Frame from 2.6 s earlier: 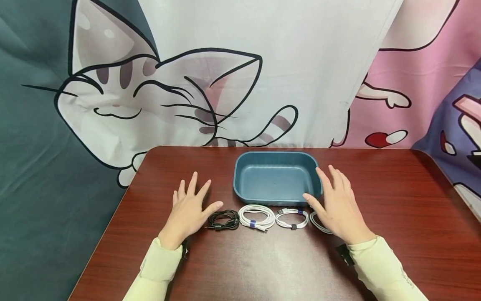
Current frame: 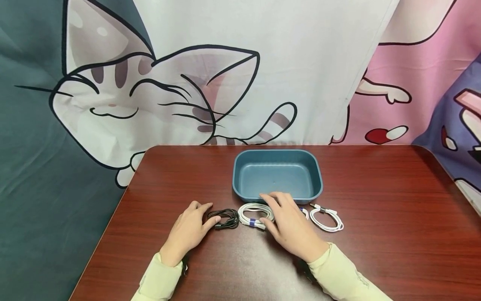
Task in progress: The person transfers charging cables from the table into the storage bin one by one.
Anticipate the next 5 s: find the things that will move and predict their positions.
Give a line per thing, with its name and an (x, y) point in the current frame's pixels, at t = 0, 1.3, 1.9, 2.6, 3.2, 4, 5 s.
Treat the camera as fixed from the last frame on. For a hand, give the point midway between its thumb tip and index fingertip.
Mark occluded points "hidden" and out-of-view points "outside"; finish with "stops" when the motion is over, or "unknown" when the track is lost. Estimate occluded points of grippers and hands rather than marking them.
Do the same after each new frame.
right hand: (260, 208) (235, 215) (230, 217) (227, 217) (225, 215) (228, 212) (229, 212)

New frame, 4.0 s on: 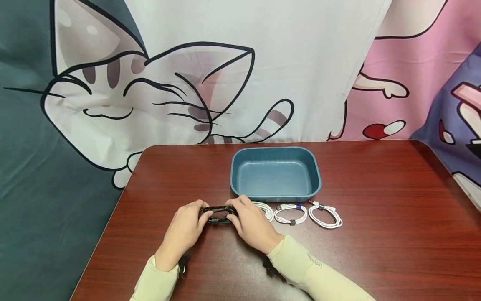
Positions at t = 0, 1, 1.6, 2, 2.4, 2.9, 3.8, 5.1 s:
coiled black charging cable: (219, 214) (221, 213) (222, 211) (224, 210) (224, 209) (226, 207) (228, 204) (236, 195)
left hand: (209, 212) (211, 211) (213, 207) (213, 206) (213, 205) (215, 203) (216, 199) (223, 189)
right hand: (226, 212) (227, 212) (228, 209) (227, 208) (228, 206) (229, 202) (232, 198) (240, 189)

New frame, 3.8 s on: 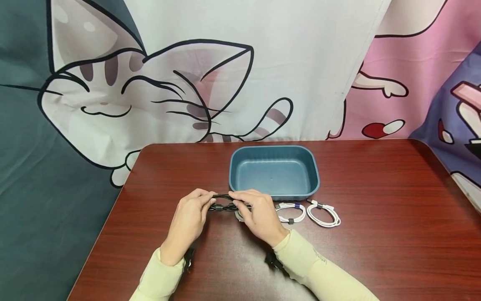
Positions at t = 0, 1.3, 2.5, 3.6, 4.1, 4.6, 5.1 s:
coiled black charging cable: (226, 203) (234, 194) (244, 185) (253, 179) (256, 178) (258, 178) (259, 180)
left hand: (215, 198) (222, 188) (232, 177) (242, 172) (246, 171) (249, 172) (250, 173)
right hand: (230, 197) (238, 188) (248, 179) (259, 172) (262, 171) stops

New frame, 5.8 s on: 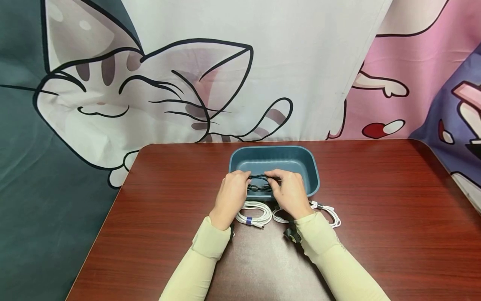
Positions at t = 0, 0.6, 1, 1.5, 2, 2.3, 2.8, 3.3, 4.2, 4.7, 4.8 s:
left hand: (250, 177) (250, 182) (248, 185) (246, 185) (246, 186) (246, 185) (246, 187) (247, 188) (247, 187) (250, 178) (250, 177)

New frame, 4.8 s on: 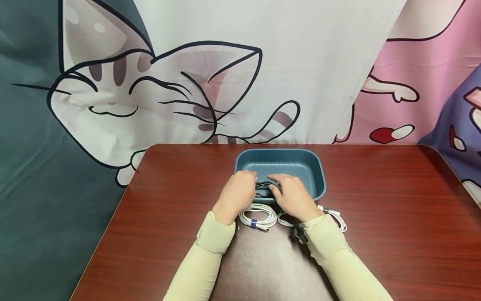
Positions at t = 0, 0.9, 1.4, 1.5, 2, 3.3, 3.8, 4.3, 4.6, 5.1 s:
left hand: (256, 179) (253, 177) (248, 180) (246, 181) (240, 187) (240, 205) (241, 210) (243, 214) stops
right hand: (268, 181) (266, 182) (267, 186) (268, 188) (271, 193) (271, 212) (270, 215) stops

